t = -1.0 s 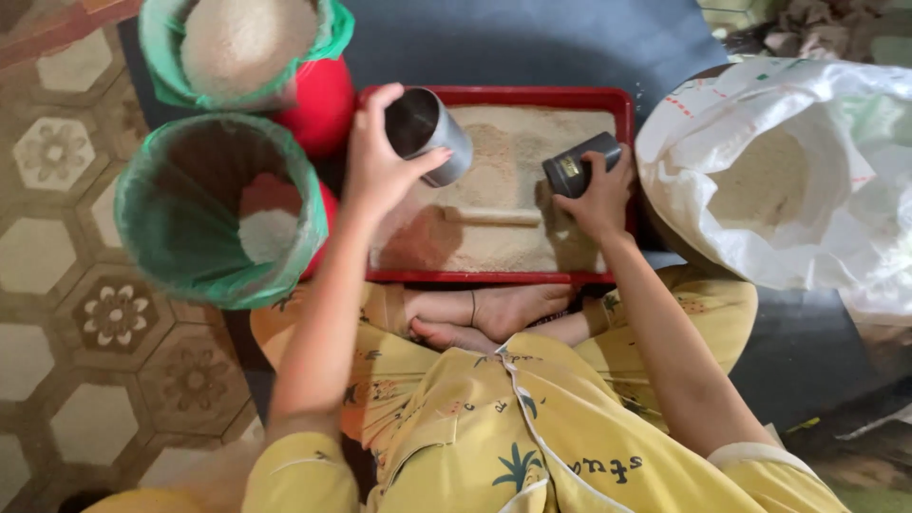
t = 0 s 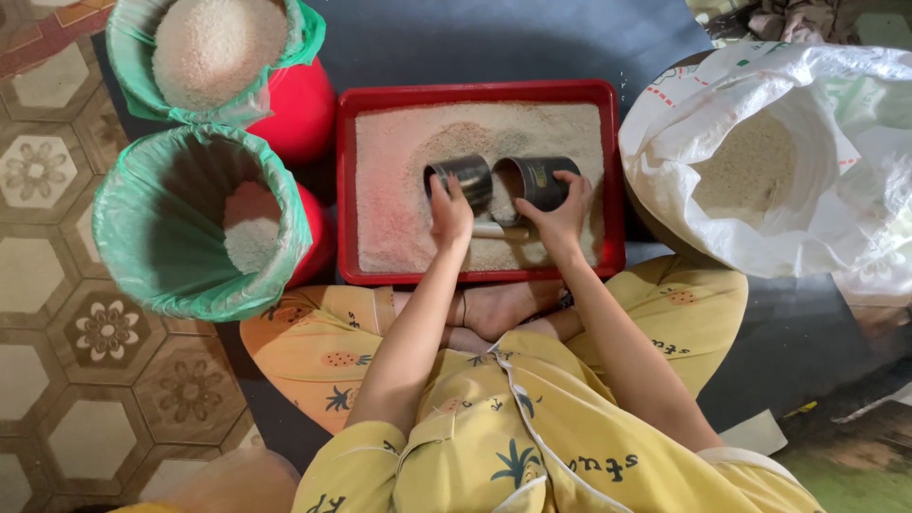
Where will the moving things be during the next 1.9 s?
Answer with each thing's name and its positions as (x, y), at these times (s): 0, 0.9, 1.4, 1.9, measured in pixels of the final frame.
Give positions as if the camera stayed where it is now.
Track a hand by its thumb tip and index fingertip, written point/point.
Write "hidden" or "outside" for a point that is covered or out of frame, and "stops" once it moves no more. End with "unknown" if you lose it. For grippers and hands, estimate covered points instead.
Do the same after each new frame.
black can with yellow label: (539, 184) (549, 136) (529, 112) (546, 152)
left hand: (455, 172)/(438, 171) (487, 201)/(481, 182) (461, 228)/(456, 215) (490, 232)/(486, 215)
right hand: (514, 201)/(555, 174) (514, 184)/(559, 135) (509, 169)/(529, 123) (528, 194)/(543, 149)

